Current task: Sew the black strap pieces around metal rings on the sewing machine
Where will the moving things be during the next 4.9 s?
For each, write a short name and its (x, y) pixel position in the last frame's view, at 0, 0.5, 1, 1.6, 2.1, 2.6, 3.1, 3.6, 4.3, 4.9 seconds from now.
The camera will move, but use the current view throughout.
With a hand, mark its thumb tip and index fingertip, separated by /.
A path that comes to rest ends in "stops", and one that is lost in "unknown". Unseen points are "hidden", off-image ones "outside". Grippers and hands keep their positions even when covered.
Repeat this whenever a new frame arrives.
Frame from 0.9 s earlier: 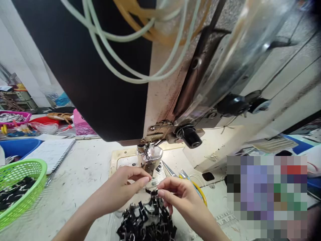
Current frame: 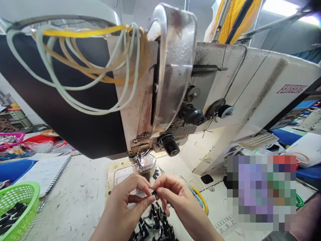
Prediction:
black strap piece with metal ring: (154, 194) (151, 189) (151, 190) (143, 173) (140, 165) (139, 164) (138, 167) hidden hidden hidden
black strap piece with metal ring: hidden hidden hidden hidden hidden hidden (148, 218) (148, 205) (150, 191) (152, 191)
left hand: (154, 193)/(150, 199) (152, 188)/(152, 184) (151, 189)/(151, 191) (145, 170)/(142, 176) (139, 162)/(136, 164) (138, 161)/(136, 165) (135, 159)/(135, 167) (147, 183)/(147, 200) (151, 185)/(155, 185) (155, 189)/(153, 189)
right hand: (154, 188)/(152, 190) (150, 192)/(151, 192) (151, 194)/(151, 193) (144, 173)/(146, 179) (151, 169)/(143, 167) (149, 169)/(143, 165) (149, 214)/(143, 215) (156, 201)/(153, 207) (152, 193)/(150, 189) (154, 190)/(152, 190)

